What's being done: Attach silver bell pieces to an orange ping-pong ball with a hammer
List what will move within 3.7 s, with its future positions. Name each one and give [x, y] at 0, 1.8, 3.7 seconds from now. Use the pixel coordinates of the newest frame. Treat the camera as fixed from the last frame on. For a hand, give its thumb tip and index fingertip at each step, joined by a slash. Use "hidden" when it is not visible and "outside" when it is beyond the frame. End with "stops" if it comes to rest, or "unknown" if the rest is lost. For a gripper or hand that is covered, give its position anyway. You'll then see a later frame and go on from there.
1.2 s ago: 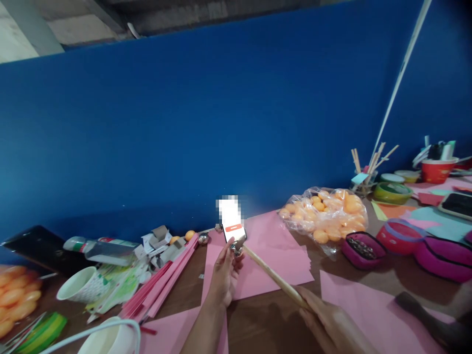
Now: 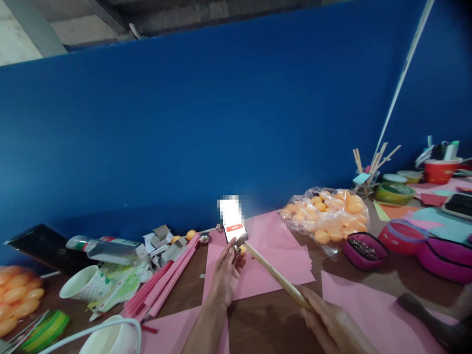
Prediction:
small hammer with long wooden handle: [282, 281] [312, 270] [321, 268]
right hand: [307, 307]/[293, 292] [333, 283]/[313, 262] unknown

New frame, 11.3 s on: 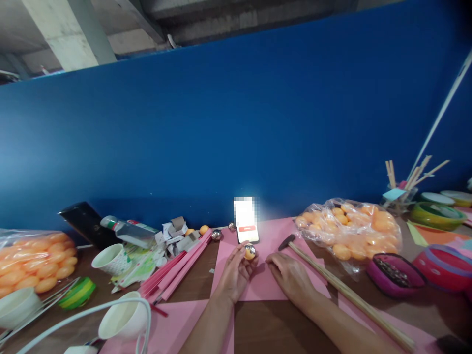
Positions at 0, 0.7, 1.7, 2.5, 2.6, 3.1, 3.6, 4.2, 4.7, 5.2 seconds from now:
orange ping-pong ball with silver pieces: [250, 253] [253, 250] [260, 253] stops
left hand: [245, 248]/[247, 241] [253, 253]/[250, 239] [260, 257]/[257, 245] stops

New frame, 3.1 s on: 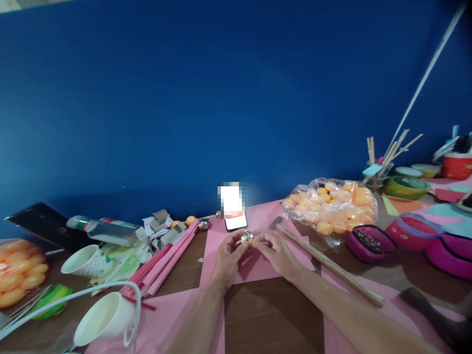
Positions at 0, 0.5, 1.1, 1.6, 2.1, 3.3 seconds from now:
right hand: [256, 242]/[254, 245] [256, 242]/[254, 246] [256, 243]/[254, 246] [256, 243]/[255, 248] [257, 241]/[254, 245] [259, 235]/[255, 234]

